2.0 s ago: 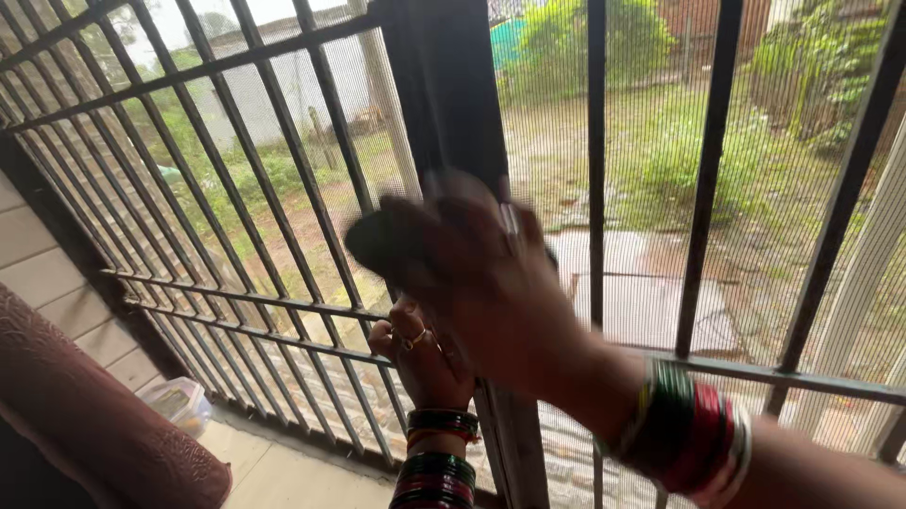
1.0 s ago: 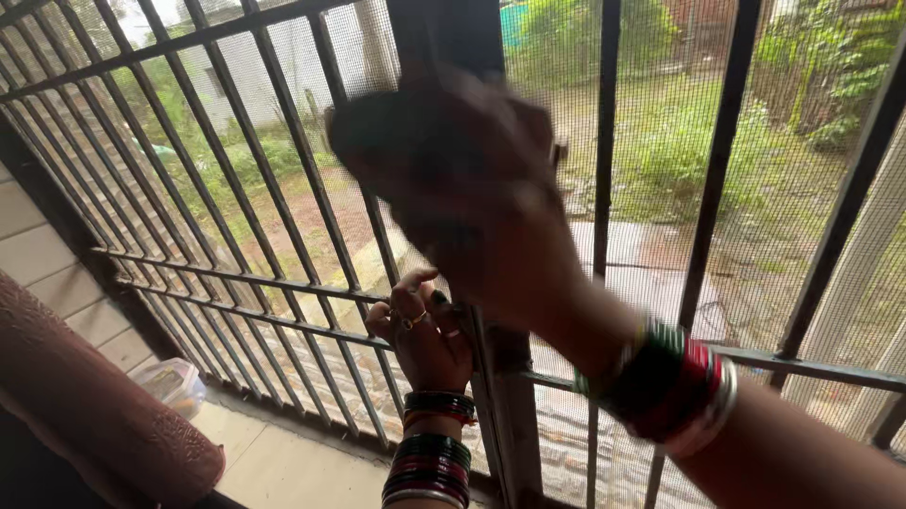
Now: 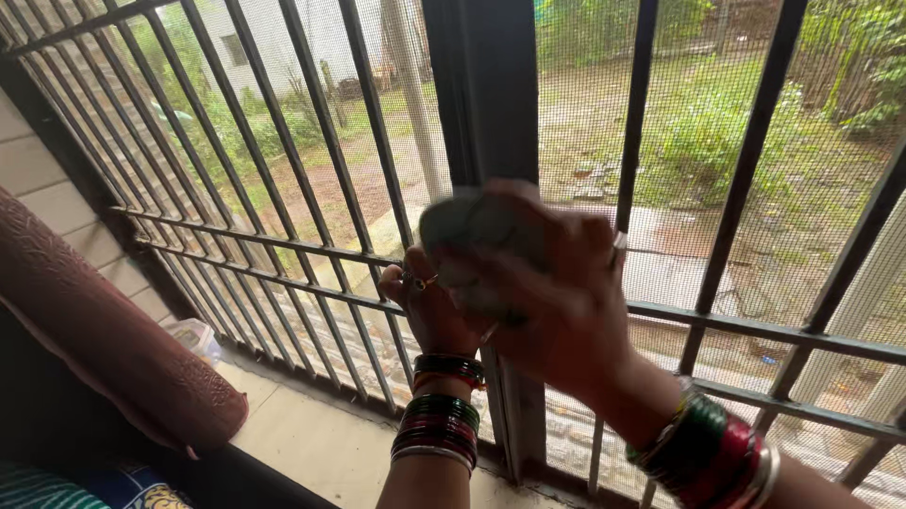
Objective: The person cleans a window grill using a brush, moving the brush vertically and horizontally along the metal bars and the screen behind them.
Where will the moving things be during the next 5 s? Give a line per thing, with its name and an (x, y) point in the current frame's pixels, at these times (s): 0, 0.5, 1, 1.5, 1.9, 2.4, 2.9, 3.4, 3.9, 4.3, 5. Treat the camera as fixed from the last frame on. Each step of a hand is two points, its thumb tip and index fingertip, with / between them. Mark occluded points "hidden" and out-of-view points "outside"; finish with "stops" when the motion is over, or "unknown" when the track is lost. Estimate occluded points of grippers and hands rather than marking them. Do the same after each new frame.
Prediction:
oval green scrub brush: (490, 254) (483, 310) (495, 430) (501, 410) (523, 400) (513, 419) (510, 438) (505, 435) (528, 401) (484, 397) (468, 386)
left hand: (494, 280)/(448, 245) (464, 277)/(456, 259) (471, 285)/(458, 256) (468, 280)/(458, 258) (460, 282)/(454, 260) (457, 280)/(454, 261) (463, 278)/(456, 259) (463, 280)/(455, 255) (457, 373)/(438, 341) (490, 404)/(463, 368) (487, 387)/(447, 352)
right hand: (453, 308)/(446, 265) (455, 349)/(450, 310) (489, 462)/(489, 434) (495, 446)/(500, 422) (491, 435)/(515, 410) (482, 445)/(510, 428) (496, 458)/(516, 448) (500, 454)/(508, 443) (518, 442)/(531, 408) (520, 395)/(523, 359) (518, 352)/(519, 336)

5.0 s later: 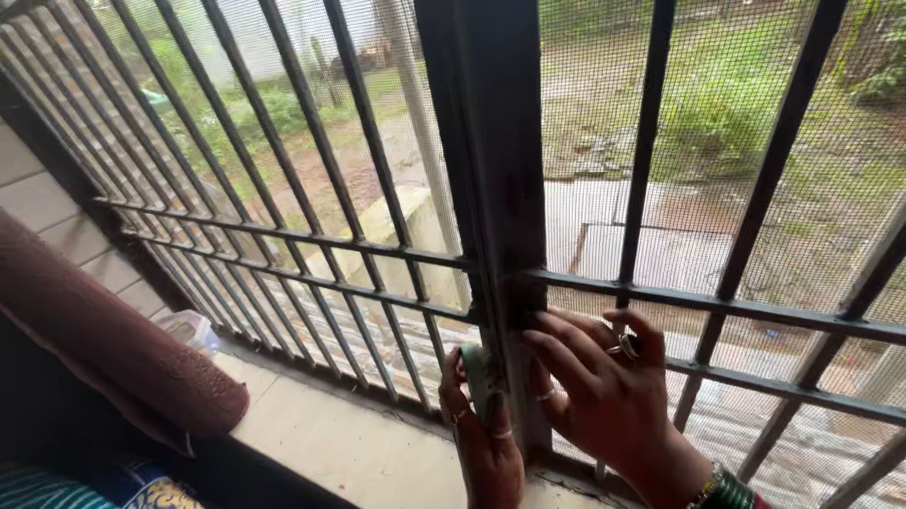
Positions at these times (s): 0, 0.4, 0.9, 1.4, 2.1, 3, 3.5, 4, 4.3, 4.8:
oval green scrub brush: (477, 389) (487, 409) (492, 423) (498, 424) (488, 376) (480, 388) (500, 396) (488, 388) (583, 373) (650, 325)
left hand: (499, 391)/(452, 352) (501, 400)/(466, 368) (505, 422)/(478, 385) (509, 423)/(480, 386) (509, 380)/(466, 348) (486, 374)/(460, 365) (483, 368)/(466, 356) (494, 378)/(456, 352) (610, 359)/(515, 311) (680, 333)/(577, 258)
right hand: (533, 354)/(534, 337) (533, 355)/(532, 340) (534, 352)/(537, 343) (537, 346)/(540, 340) (540, 349)/(543, 347) (542, 353)/(545, 348) (546, 354)/(547, 351) (547, 364)/(546, 353) (645, 389)/(641, 354) (725, 349)/(740, 318)

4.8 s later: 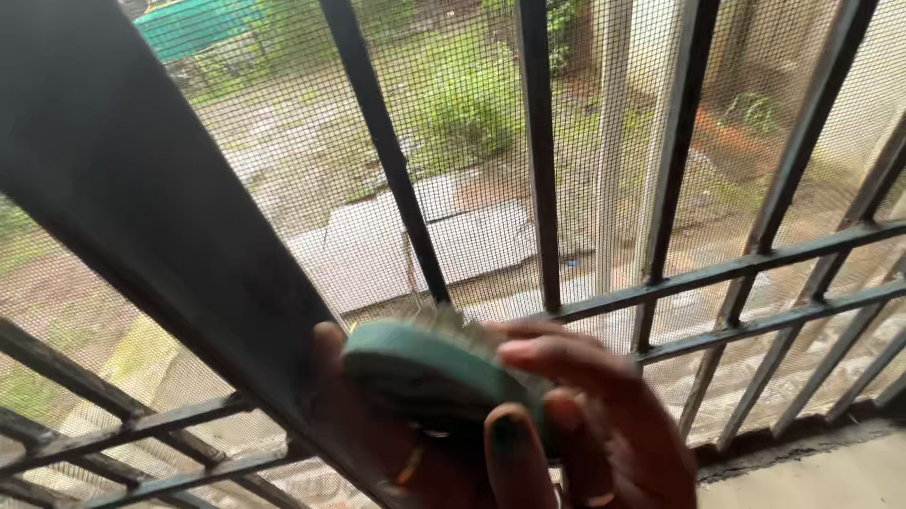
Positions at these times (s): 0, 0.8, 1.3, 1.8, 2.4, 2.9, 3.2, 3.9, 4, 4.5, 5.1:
oval green scrub brush: (446, 385) (517, 304) (507, 321) (694, 270) (689, 296) (783, 265) (613, 300) (787, 266) (618, 297) (590, 315) (635, 307)
left hand: (482, 369)/(345, 333) (441, 338)/(392, 255) (426, 361)/(402, 321) (428, 351)/(410, 327) (417, 340)/(410, 339) (409, 335)/(399, 342) (404, 345)/(392, 339) (405, 336)/(398, 344) (409, 336)/(398, 342) (406, 340)/(393, 343) (391, 332)/(384, 342)
right hand: (519, 394)/(521, 338) (492, 399)/(527, 236) (494, 399)/(527, 299) (614, 343)/(732, 243) (642, 352)/(742, 251) (662, 335)/(789, 243) (598, 367)/(670, 287) (675, 305)/(836, 246) (594, 353)/(677, 264) (559, 385)/(619, 302) (576, 362)/(644, 282)

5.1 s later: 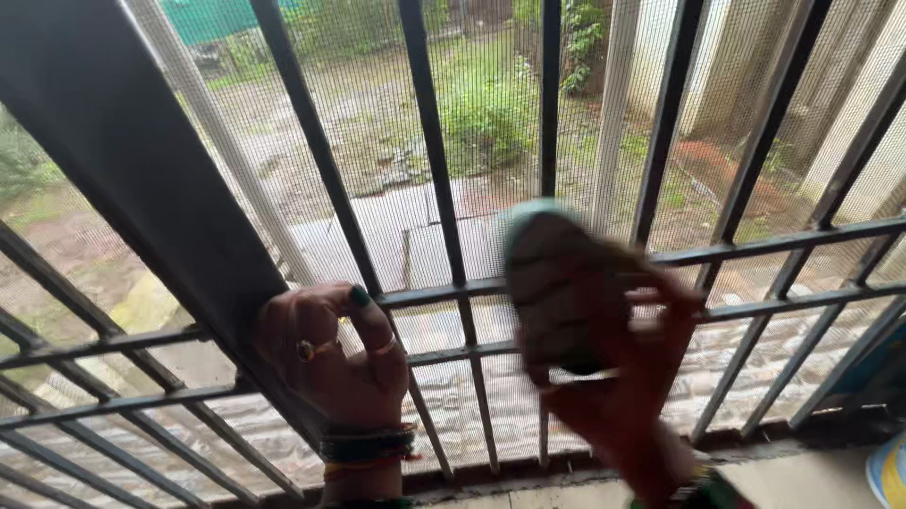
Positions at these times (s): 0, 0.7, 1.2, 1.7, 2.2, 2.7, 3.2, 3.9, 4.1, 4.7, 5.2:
oval green scrub brush: (566, 290) (571, 291) (592, 283) (591, 294) (493, 328) (492, 309) (508, 256) (436, 311) (446, 192) (425, 196) (481, 106)
left hand: (363, 292)/(357, 302) (366, 293)/(359, 301) (370, 292)/(361, 302) (378, 287)/(370, 300) (379, 286)/(368, 298) (375, 288)/(366, 301) (374, 284)/(365, 298) (342, 314)/(358, 293) (351, 313)/(361, 293) (324, 197)/(315, 172) (323, 48)/outside
right hand: (518, 335)/(570, 267) (515, 327)/(570, 282) (550, 320)/(588, 276) (553, 323)/(614, 251) (496, 372)/(516, 304) (486, 348)/(490, 283) (502, 321)/(514, 270) (459, 344)/(442, 279) (448, 288)/(443, 213) (427, 249)/(413, 154) (461, 183)/(463, 36)

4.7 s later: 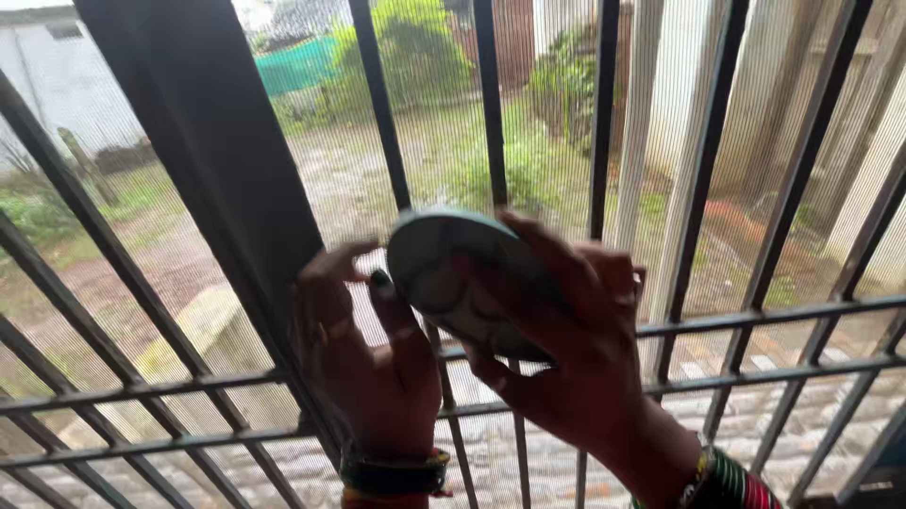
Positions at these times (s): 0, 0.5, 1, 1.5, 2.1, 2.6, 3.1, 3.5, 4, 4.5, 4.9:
oval green scrub brush: (478, 286) (533, 215) (590, 94) (549, 67) (543, 126) (579, 86) outside outside hidden hidden hidden
left hand: (391, 285)/(384, 263) (401, 166)/(367, 117) (418, 174)/(378, 120) (416, 181)/(374, 123) (408, 180)/(365, 114) (407, 179)/(367, 122) (396, 180)/(354, 123) unknown
right hand: (475, 330)/(473, 253) (510, 274)/(523, 167) (547, 222)/(589, 85) (539, 185)/(573, 38) (535, 237)/(532, 100) (548, 205)/(588, 53) (571, 109)/outside unknown

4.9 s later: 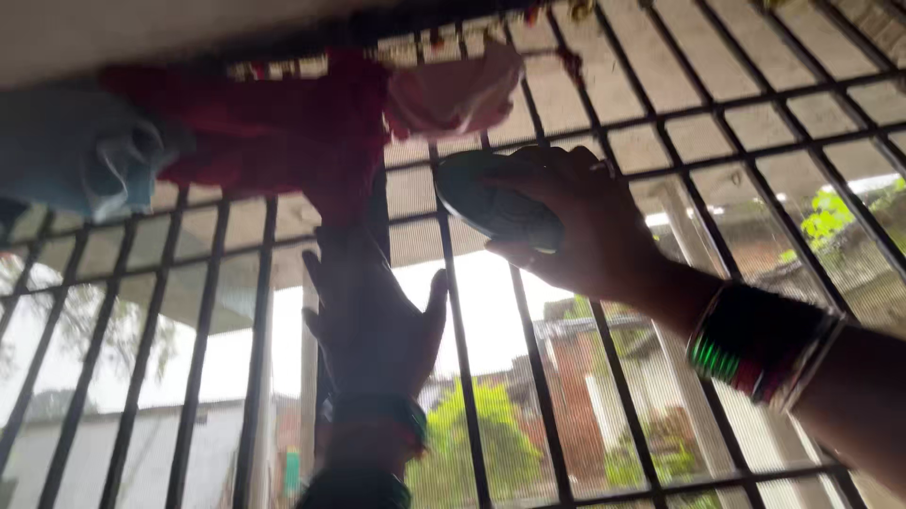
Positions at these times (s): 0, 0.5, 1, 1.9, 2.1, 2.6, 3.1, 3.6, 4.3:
oval green scrub brush: (498, 202) (461, 143) (523, 114) (491, 294) (488, 264) (502, 374) (603, 396) (746, 385) (719, 426)
left hand: (446, 271)/(351, 201) (427, 269)/(352, 197) (427, 273)/(347, 198) (390, 275)/(343, 236) (420, 300)/(377, 259) (396, 296)/(375, 267) (457, 327)/(436, 283) (487, 379)/(473, 326) (598, 398)/(560, 396)
right hand: (493, 261)/(481, 189) (440, 190)/(423, 127) (493, 131)/(490, 97) (499, 323)/(477, 258) (480, 315)/(455, 263) (507, 427)/(472, 363) (560, 438)/(566, 367) (689, 426)/(722, 381) (705, 457)/(741, 401)

